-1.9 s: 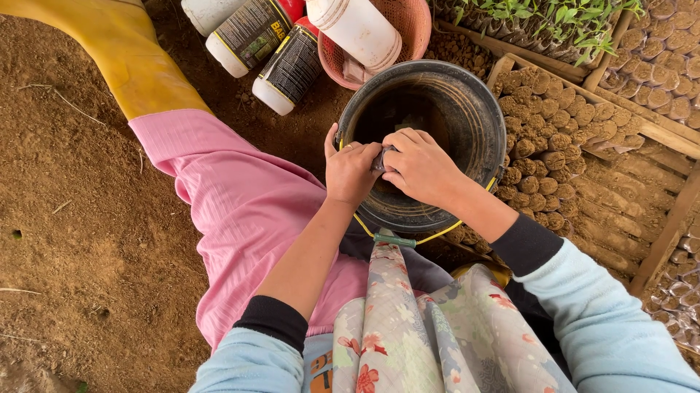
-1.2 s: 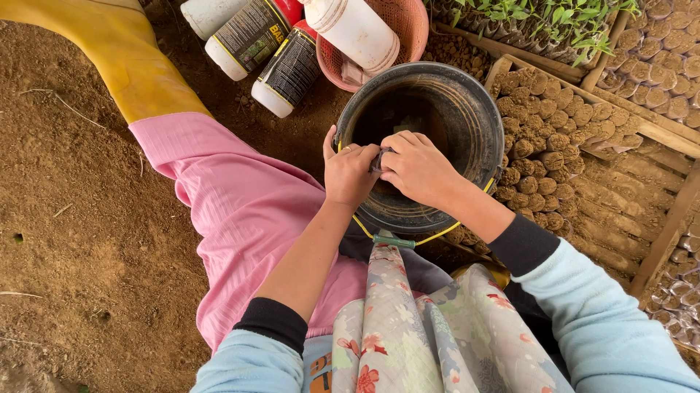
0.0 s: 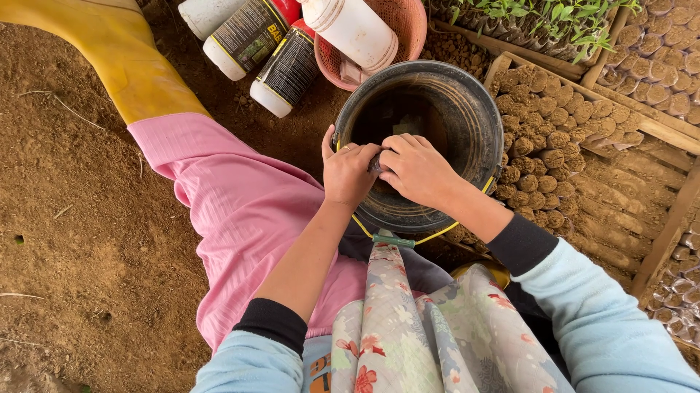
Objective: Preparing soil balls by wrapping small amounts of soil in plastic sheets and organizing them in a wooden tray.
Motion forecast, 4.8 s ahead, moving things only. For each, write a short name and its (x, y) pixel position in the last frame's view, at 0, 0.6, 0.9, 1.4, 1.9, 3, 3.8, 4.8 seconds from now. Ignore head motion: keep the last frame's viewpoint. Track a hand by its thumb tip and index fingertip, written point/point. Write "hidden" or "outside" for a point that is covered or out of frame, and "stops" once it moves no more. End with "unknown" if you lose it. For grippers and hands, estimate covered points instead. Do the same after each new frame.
right hand: (382, 176)/(390, 167) (386, 175)/(386, 160) (386, 173)/(388, 160) (384, 172)/(388, 167) (380, 173)/(394, 175) (399, 183)/(407, 185) (381, 187)/(385, 181) (392, 120)/(385, 125)

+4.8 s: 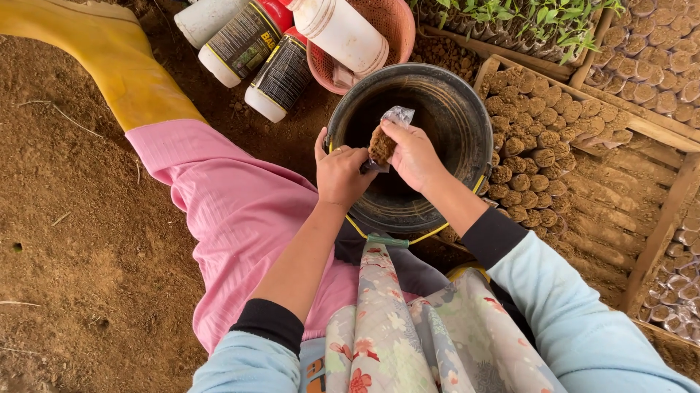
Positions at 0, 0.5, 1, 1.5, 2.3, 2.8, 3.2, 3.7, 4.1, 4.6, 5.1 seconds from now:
clear plastic scrap with soil: (394, 123) (393, 125) (390, 128) (393, 127) (398, 125) (397, 126) (409, 117) hidden hidden hidden hidden
right hand: (384, 122)/(377, 126) (379, 126)/(373, 139) (377, 129)/(370, 146) (378, 128)/(369, 143) (383, 128)/(377, 143) (382, 127)/(378, 142) (393, 118)/(389, 133) (394, 194)/(405, 190) (376, 192)/(380, 185) (378, 187)/(375, 176) (404, 189)/(403, 188)

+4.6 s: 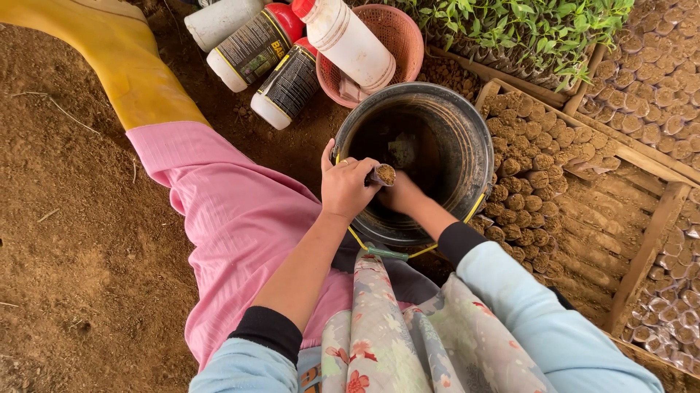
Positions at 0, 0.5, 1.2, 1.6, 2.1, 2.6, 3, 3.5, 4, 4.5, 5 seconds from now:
right hand: (378, 197)/(376, 185) (401, 200)/(400, 199) (383, 174)/(387, 165) (394, 165)/(392, 163) (384, 172)/(388, 168) (400, 161)/(391, 160) (394, 166)/(391, 162) (394, 177)/(392, 162) (396, 179)/(390, 172) (395, 176)/(392, 169) (399, 159)/(399, 162)

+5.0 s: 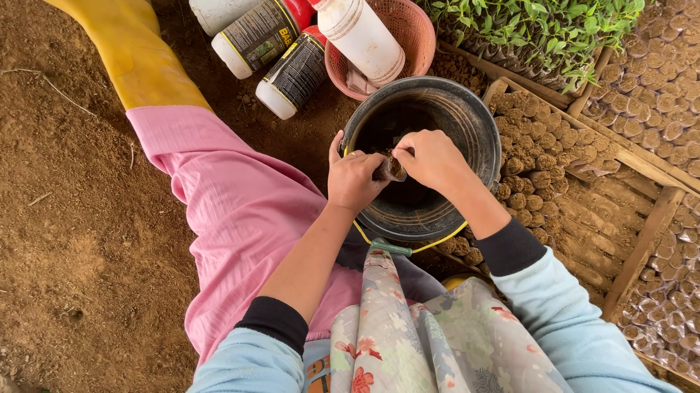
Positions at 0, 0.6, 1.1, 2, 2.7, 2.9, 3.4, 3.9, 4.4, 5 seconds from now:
right hand: (404, 152)/(402, 155) (397, 148)/(399, 154) (402, 150)/(402, 146) (397, 169)/(401, 170) (392, 190)/(393, 179) (403, 168)/(402, 157) (394, 162)/(391, 147) (406, 157)/(400, 144) (402, 154)/(399, 142) (405, 158)/(389, 148)

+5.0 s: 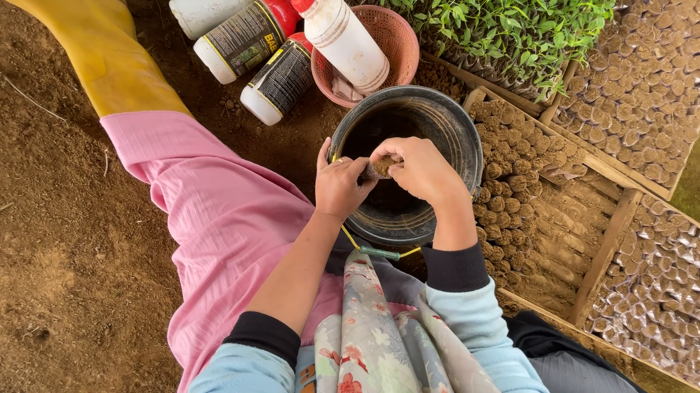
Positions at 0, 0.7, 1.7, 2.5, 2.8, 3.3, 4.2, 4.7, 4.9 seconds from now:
right hand: (391, 167)/(375, 156) (404, 184)/(375, 173) (285, 353)/(295, 343) (348, 228)/(354, 232) (391, 198)/(393, 191) (366, 195)/(358, 191) (404, 168)/(405, 155) (405, 171)/(400, 149) (401, 178)/(390, 155)

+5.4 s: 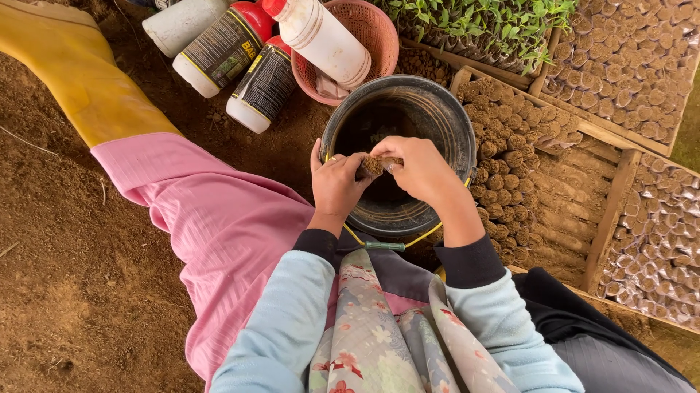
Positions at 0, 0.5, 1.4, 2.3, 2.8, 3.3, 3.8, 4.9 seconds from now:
small plastic soil sleeve: (370, 167) (369, 166) (369, 164) (368, 160) (370, 163) (364, 163) (361, 165) (443, 155)
left hand: (374, 166)/(363, 157) (377, 164)/(362, 156) (371, 167)/(362, 152) (371, 164)/(359, 148) (368, 165)/(359, 149) (368, 164)/(359, 151) (363, 161)/(360, 155) (444, 164)/(440, 153)
right hand: (392, 165)/(373, 152) (369, 165)/(378, 152) (403, 179)/(407, 175) (390, 164)/(385, 152) (386, 164)/(371, 148) (409, 182)/(362, 132) (390, 188)/(363, 135) (441, 162)/(434, 149)

